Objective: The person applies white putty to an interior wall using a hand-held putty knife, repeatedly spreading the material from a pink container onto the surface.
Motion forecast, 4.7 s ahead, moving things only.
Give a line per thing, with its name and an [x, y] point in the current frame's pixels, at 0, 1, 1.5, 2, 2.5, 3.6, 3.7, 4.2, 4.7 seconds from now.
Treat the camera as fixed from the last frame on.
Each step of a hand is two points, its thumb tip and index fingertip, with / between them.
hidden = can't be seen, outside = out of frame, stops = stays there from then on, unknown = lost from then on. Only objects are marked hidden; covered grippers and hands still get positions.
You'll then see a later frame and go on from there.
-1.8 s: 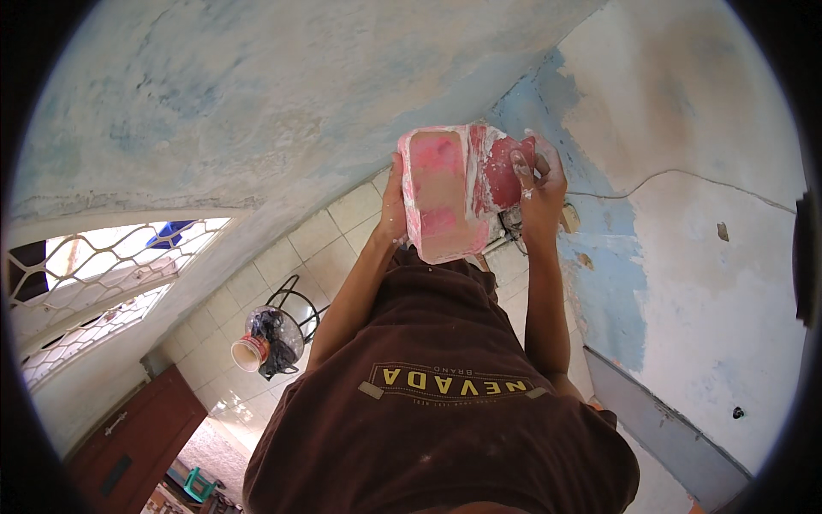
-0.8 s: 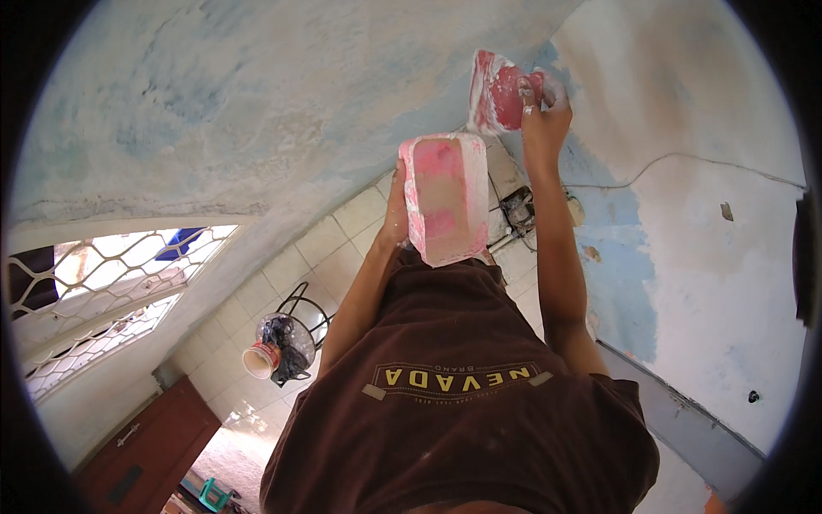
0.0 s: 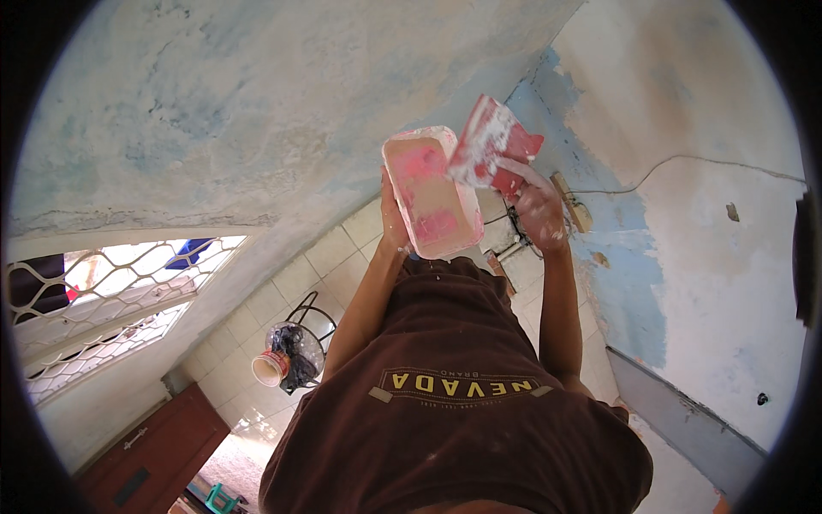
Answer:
pink plastic putty container: [429, 193] [448, 213] [444, 210] [432, 203] [444, 210] [444, 195] [447, 199] [451, 208] [422, 202]
red putty knife: [492, 148] [497, 151] [531, 101] [486, 173] [497, 181] [495, 158] [490, 160] [486, 162] [444, 201]
left hand: [382, 169]/[425, 156] [401, 176]/[444, 168] [397, 176]/[441, 170] [388, 175]/[432, 163] [398, 177]/[444, 168] [397, 180]/[441, 167] [409, 182]/[451, 173] [403, 179]/[445, 169] [393, 183]/[426, 163]
right hand: [518, 192]/[510, 158] [513, 150]/[526, 124] [539, 131]/[546, 113] [527, 197]/[513, 172] [517, 176]/[525, 147] [513, 171]/[517, 166] [503, 171]/[509, 171] [507, 177]/[510, 172] [457, 204]/[467, 179]

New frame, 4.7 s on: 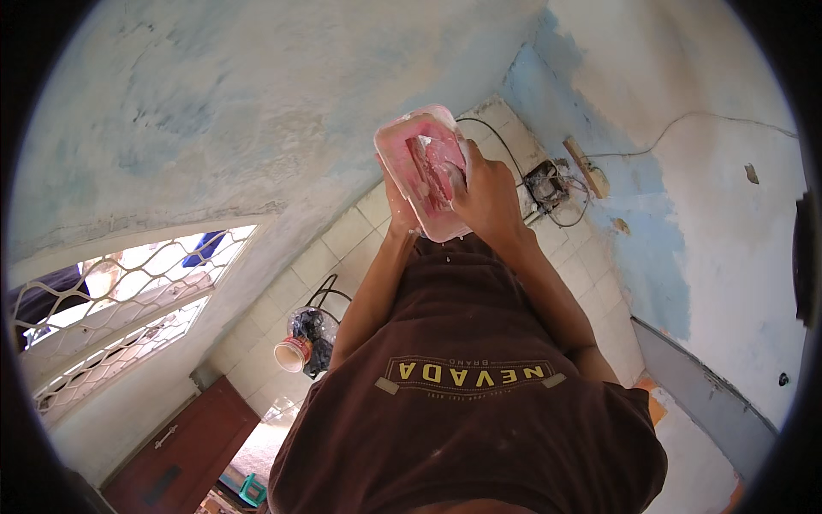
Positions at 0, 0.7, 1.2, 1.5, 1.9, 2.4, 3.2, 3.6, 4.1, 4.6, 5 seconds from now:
pink plastic putty container: [419, 172] [428, 166] [448, 154] [441, 120] [426, 99] [409, 118] [445, 112] [385, 133] [353, 163] [343, 163] [359, 149]
red putty knife: [439, 168] [434, 178] [482, 154] [559, 39] hidden hidden outside hidden hidden hidden hidden
left hand: [386, 154]/[420, 132] [383, 143]/[431, 127] [408, 122]/[451, 119] [401, 106]/[436, 96] [377, 87]/[414, 72] [361, 113]/[387, 88] [400, 103]/[432, 84] [334, 126]/[368, 95] [308, 150]/[350, 130] [300, 161]/[330, 136] [315, 147]/[349, 123]
right hand: [454, 170]/[463, 144] [454, 171]/[461, 154] [502, 144]/[496, 135] [577, 49]/[582, 29] unknown

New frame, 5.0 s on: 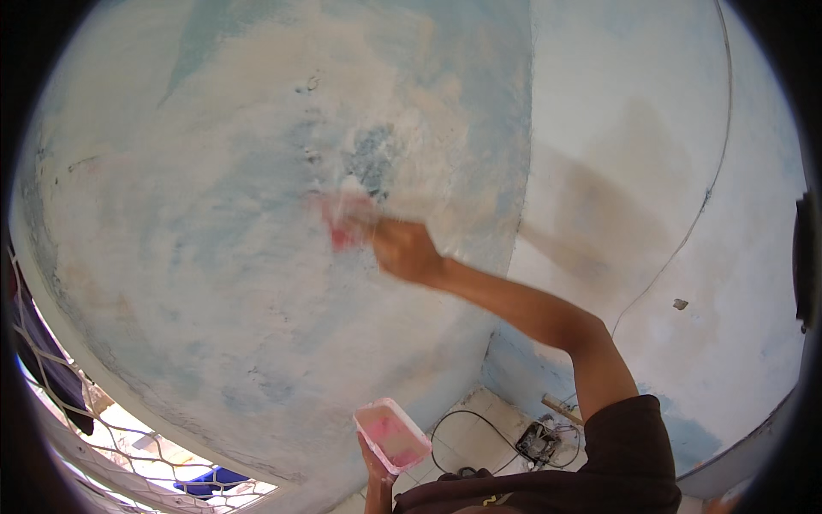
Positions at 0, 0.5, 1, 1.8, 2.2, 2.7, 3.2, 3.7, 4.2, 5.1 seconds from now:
pink plastic putty container: [392, 436] [383, 434] [401, 426] [381, 448] [365, 463] [369, 458] [366, 458] [363, 464] stops
red putty knife: [344, 217] [488, 41] [386, 312] [423, 247] [431, 192] [471, 174] [341, 341] [314, 326] [321, 295] [424, 275]
left hand: [358, 432]/[382, 417] [350, 440]/[367, 421] [368, 427]/[390, 410] [345, 445]/[370, 431] [333, 459]/[358, 445] [334, 453]/[357, 439] [333, 454]/[355, 440] [335, 459]/[356, 446] stops
right hand: [379, 230]/[345, 215] [484, 57]/[484, 42] [414, 320]/[396, 304] [423, 247]/[417, 226] [426, 205]/[430, 181] [463, 197]/[467, 178] [371, 352]/[350, 332] [341, 347]/[328, 322] [328, 330]/[325, 300] [410, 286]/[413, 277]

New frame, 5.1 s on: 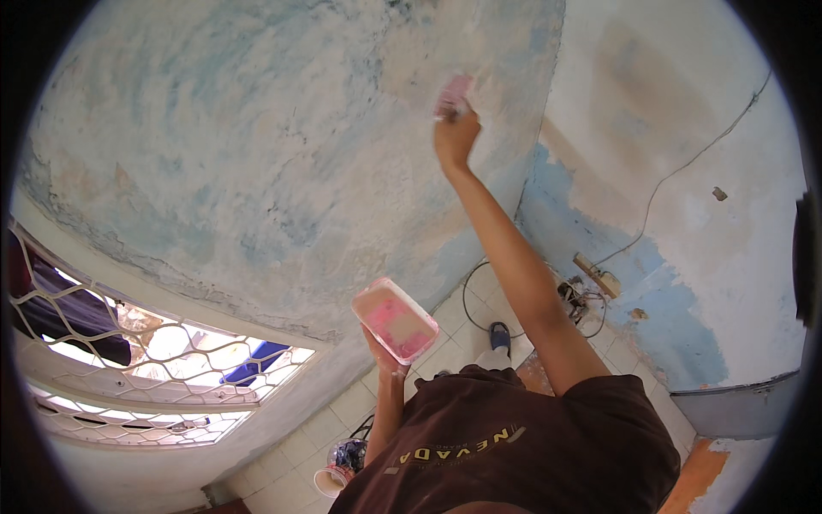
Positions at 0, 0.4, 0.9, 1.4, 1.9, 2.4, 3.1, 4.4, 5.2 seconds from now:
pink plastic putty container: [394, 320] [397, 318] [393, 313] [391, 314] [386, 317] [386, 325] [387, 327] [380, 338] [382, 340]
red putty knife: [453, 96] [422, 148] [370, 189] [341, 120] [408, 82] [453, 21] [464, 46] [421, 101] [297, 172]
left hand: [367, 317]/[385, 300] [366, 316]/[384, 297] [363, 312]/[383, 294] [363, 312]/[383, 293] [359, 318]/[379, 299] [355, 329]/[374, 308] [358, 329]/[379, 308] [350, 342]/[371, 319] [354, 343]/[374, 322]
right hand: [439, 108]/[441, 100] [414, 147]/[411, 119] [381, 190]/[372, 167] [354, 157]/[343, 126] [400, 118]/[407, 84] [439, 56]/[443, 25] [448, 62]/[460, 44] [402, 117]/[419, 85] [322, 202]/[292, 182]

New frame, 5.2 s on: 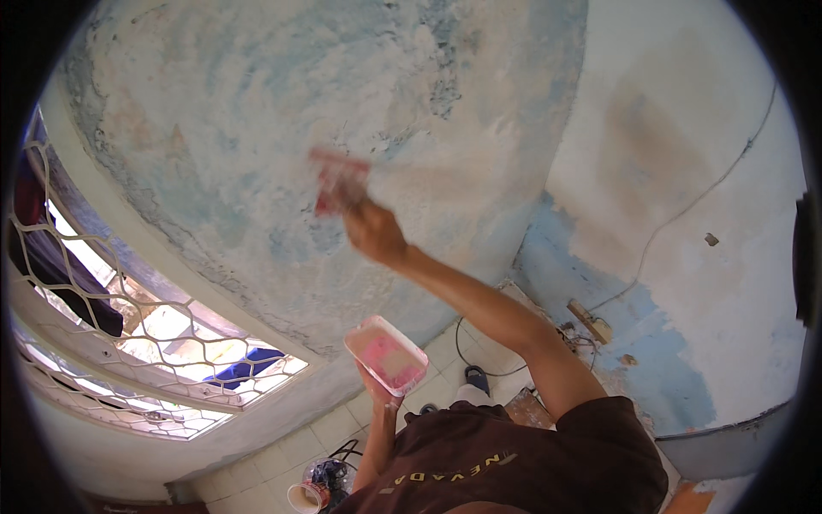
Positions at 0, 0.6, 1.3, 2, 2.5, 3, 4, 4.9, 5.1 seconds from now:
pink plastic putty container: [385, 355] [375, 351] [398, 330] [425, 342] [433, 360] [401, 345] [340, 380] [344, 377] [348, 375]
red putty knife: [338, 179] [437, 125] [481, 87] [490, 109] [431, 242] [429, 220] [393, 193] [358, 172] [332, 247]
left hand: [357, 354]/[379, 337] [347, 351]/[369, 332] [371, 331]/[390, 312] [398, 356]/[411, 331] [404, 376]/[414, 348] [367, 355]/[384, 332] [308, 377]/[329, 359] [310, 377]/[334, 360] [314, 374]/[340, 357]
right hand: [354, 211]/[334, 185] [432, 139]/[443, 111] [478, 102]/[488, 78] [478, 125]/[487, 99] [435, 247]/[425, 237] [451, 222]/[444, 210] [382, 193]/[384, 171] [354, 186]/[358, 168] [344, 251]/[332, 227]

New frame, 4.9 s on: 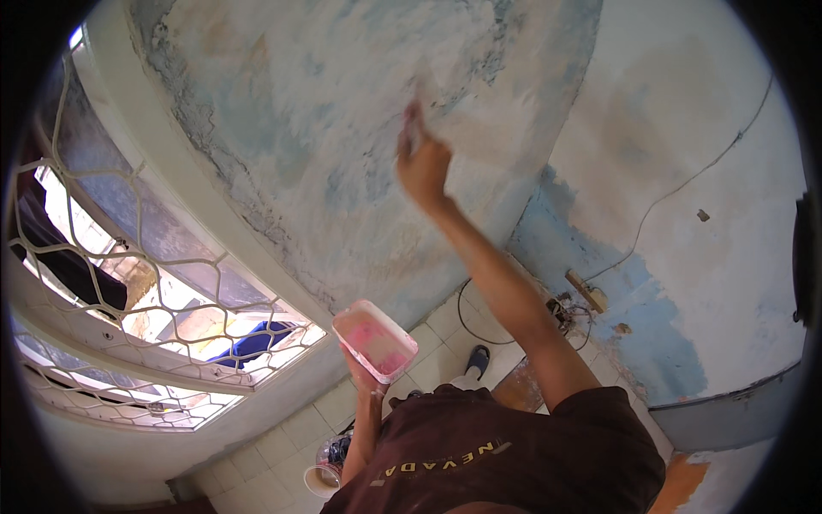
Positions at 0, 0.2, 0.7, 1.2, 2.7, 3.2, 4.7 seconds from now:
pink plastic putty container: [375, 341] [380, 338] [378, 333] [379, 335] [378, 331] [374, 333] [393, 308]
red putty knife: [412, 123] [386, 195] [386, 189] [470, 95] [363, 188] [496, 47] [380, 216]
left hand: [340, 343]/[363, 324] [345, 340]/[370, 320] [346, 336]/[369, 318] [348, 335]/[372, 315] [342, 335]/[364, 313] [341, 337]/[362, 315] [362, 314]/[380, 295]
right hand: [408, 137]/[412, 120] [397, 200]/[388, 175] [400, 210]/[390, 185] [465, 103]/[473, 88] [389, 204]/[373, 177] [481, 56]/[494, 37] [409, 229]/[391, 208]

